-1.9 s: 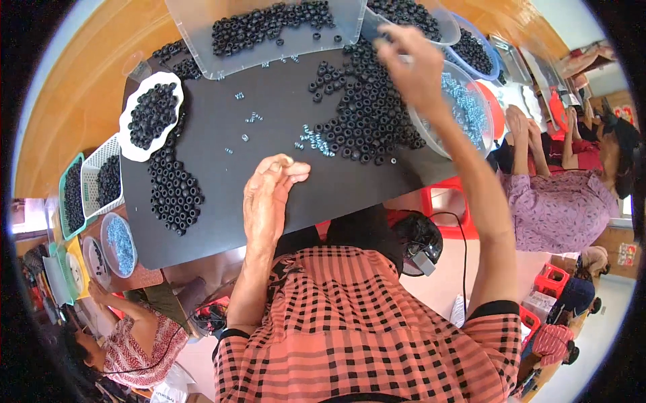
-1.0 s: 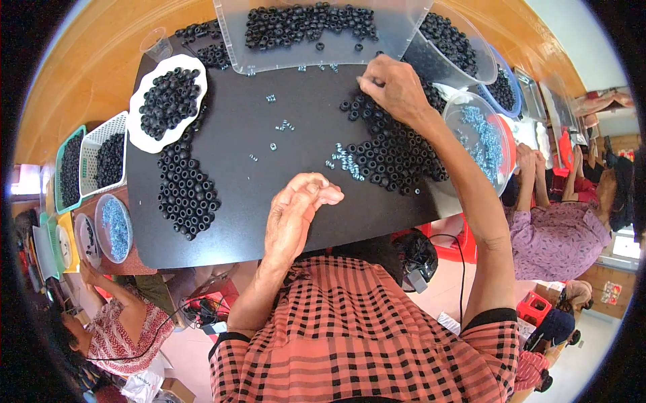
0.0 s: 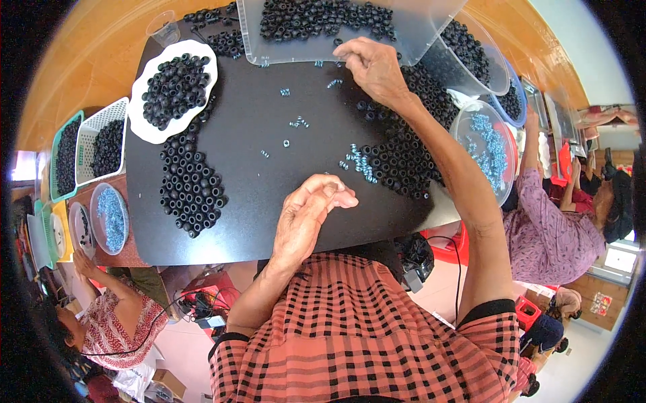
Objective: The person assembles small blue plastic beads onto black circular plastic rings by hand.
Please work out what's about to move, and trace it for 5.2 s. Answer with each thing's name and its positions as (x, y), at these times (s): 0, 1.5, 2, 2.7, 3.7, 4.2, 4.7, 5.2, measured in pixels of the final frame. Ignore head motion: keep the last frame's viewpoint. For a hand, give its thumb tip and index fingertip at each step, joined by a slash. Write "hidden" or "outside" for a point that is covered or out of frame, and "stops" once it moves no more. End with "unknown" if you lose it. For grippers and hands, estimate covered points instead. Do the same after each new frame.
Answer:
black plastic ring: hidden hidden hidden hidden hidden hidden (337, 89) (325, 148)
left hand: (326, 188)/(342, 186) (328, 189)/(344, 188) (329, 190)/(345, 189) (326, 187)/(340, 184) (331, 187)/(345, 187) (331, 186)/(345, 186) (328, 183)/(342, 180) (316, 151)/(323, 139)
right hand: (350, 59)/(336, 53) (326, 28)/(324, 15) (336, 39)/(332, 30) (383, 54)/(370, 47) (337, 66)/(328, 59) (331, 75)/(325, 66) (337, 95)/(325, 79) (330, 158)/(315, 140)

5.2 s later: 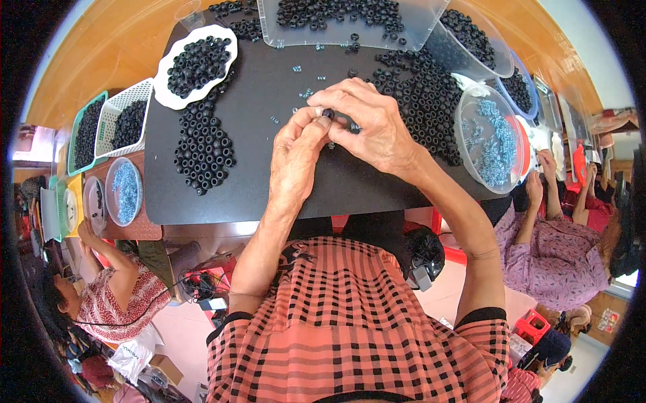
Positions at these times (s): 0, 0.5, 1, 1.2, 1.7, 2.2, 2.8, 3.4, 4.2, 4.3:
black plastic ring: (328, 114) (315, 130) (318, 132) (317, 132) (319, 137) (323, 139) (322, 141) (322, 144) (323, 130) (324, 128)
left hand: (320, 117)/(328, 108) (314, 133)/(317, 124) (317, 137)/(323, 128) (316, 136)/(322, 127) (319, 143)/(322, 134) (325, 147)/(325, 140) (329, 147)/(329, 136) (324, 148)/(321, 133) (326, 139)/(328, 131) (324, 135)/(330, 129)
right hand: (333, 123)/(318, 103) (339, 100)/(335, 96) (329, 75)/(321, 67) (330, 92)/(323, 84) (327, 135)/(327, 130) (330, 137)/(335, 131) (333, 138)/(336, 129) (331, 146)/(329, 137) (337, 135)/(334, 122) (335, 136)/(331, 122)

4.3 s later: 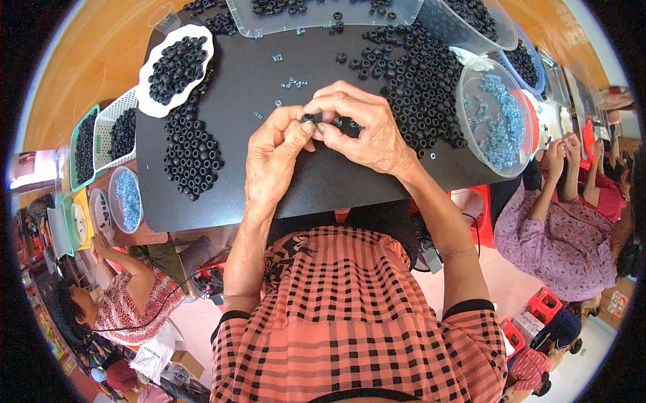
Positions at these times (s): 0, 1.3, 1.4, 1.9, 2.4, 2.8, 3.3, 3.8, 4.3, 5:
black plastic ring: (308, 119) (308, 122) (312, 119) (314, 111) (310, 114) (304, 120) (306, 117) (310, 140) (313, 139) (314, 135)
left hand: (309, 127)/(315, 119) (291, 111)/(297, 100) (299, 112)/(305, 100) (312, 117)/(312, 94) (309, 125)/(303, 108) (306, 129)/(305, 115) (304, 123)/(308, 112) (305, 143)/(311, 135) (309, 143)/(316, 136) (312, 140)/(318, 130)
right hand: (321, 127)/(314, 112) (312, 133)/(316, 117) (313, 133)/(321, 116) (316, 125)/(324, 106) (319, 125)/(314, 110) (317, 125)/(310, 113) (321, 123)/(315, 113) (369, 43)/(360, 34) (359, 47)/(355, 39) (325, 131)/(314, 127)

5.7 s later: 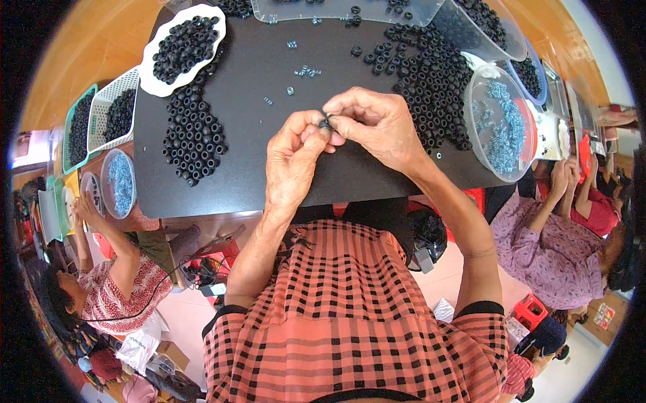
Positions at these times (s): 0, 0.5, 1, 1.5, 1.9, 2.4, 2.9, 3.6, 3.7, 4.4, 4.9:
black plastic ring: (324, 124) (327, 123) (324, 119) (328, 124) (328, 129) (450, 20) hidden hidden hidden hidden hidden
black plastic ring: (355, 20) (355, 20) (355, 20) (355, 20) (355, 20) (355, 20) (355, 20) (324, 108) (324, 109) (328, 123) (333, 123)
left hand: (323, 129)/(329, 121) (326, 129)/(330, 119) (325, 128)/(330, 117) (321, 128)/(329, 122) (321, 130)/(333, 124) (313, 128)/(327, 122) (319, 130)/(332, 125) (313, 113)/(319, 102) (313, 113)/(318, 102) (325, 128)/(335, 123) (333, 131)/(339, 123)
right hand: (336, 125)/(328, 114) (334, 125)/(327, 115) (332, 129)/(326, 111) (331, 135)/(327, 110) (330, 133)/(325, 117) (447, 32)/(454, 16) (368, 6)/outside (333, 108)/(327, 96) (330, 115)/(324, 103) (349, 21)/(346, 13) (353, 27)/(350, 21)

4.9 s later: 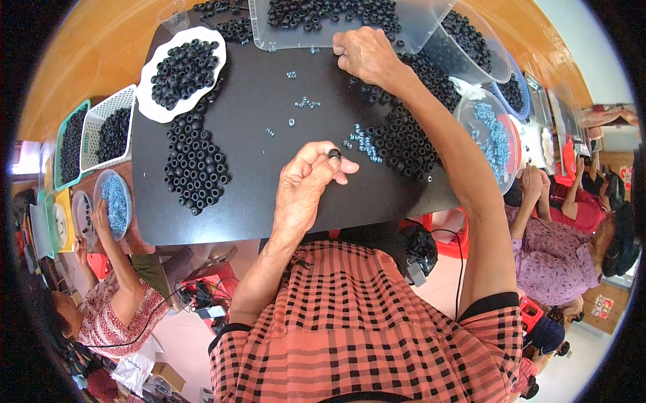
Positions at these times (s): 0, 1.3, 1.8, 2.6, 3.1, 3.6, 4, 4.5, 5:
left hand: (334, 161)/(339, 153) (319, 159)/(331, 147) (321, 162)/(332, 153) (324, 156)/(330, 148) (329, 160)/(333, 151) stops
right hand: (348, 55)/(345, 49) (331, 156)/(330, 150) (369, 64)/(367, 56) (339, 149)/(335, 147) (344, 154)/(337, 149) (340, 154)/(332, 147) (344, 153)/(334, 145) (341, 169)/(338, 148) (336, 165)/(332, 150)

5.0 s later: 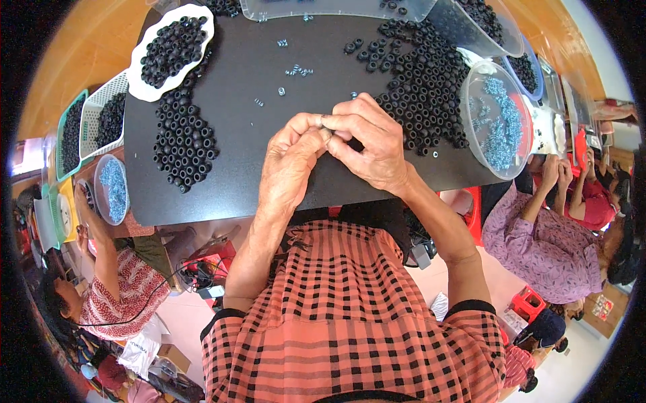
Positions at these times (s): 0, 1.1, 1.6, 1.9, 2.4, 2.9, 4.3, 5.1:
black plastic ring: hidden hidden (298, 34) (298, 34) (299, 31) (302, 101) (298, 120) (295, 115)
left hand: (321, 130)/(334, 125) (320, 129)/(335, 127) (322, 133)/(342, 133) (323, 132)/(342, 130) (323, 131)/(341, 130) (289, 113)/(296, 104) (297, 119)/(304, 112) (289, 120)/(296, 107)
right hand: (330, 137)/(324, 120) outside (327, 44)/(315, 29) (339, 38)/(338, 31) (303, 36)/(295, 25) (313, 108)/(298, 92) (310, 117)/(303, 109) (311, 114)/(303, 110)

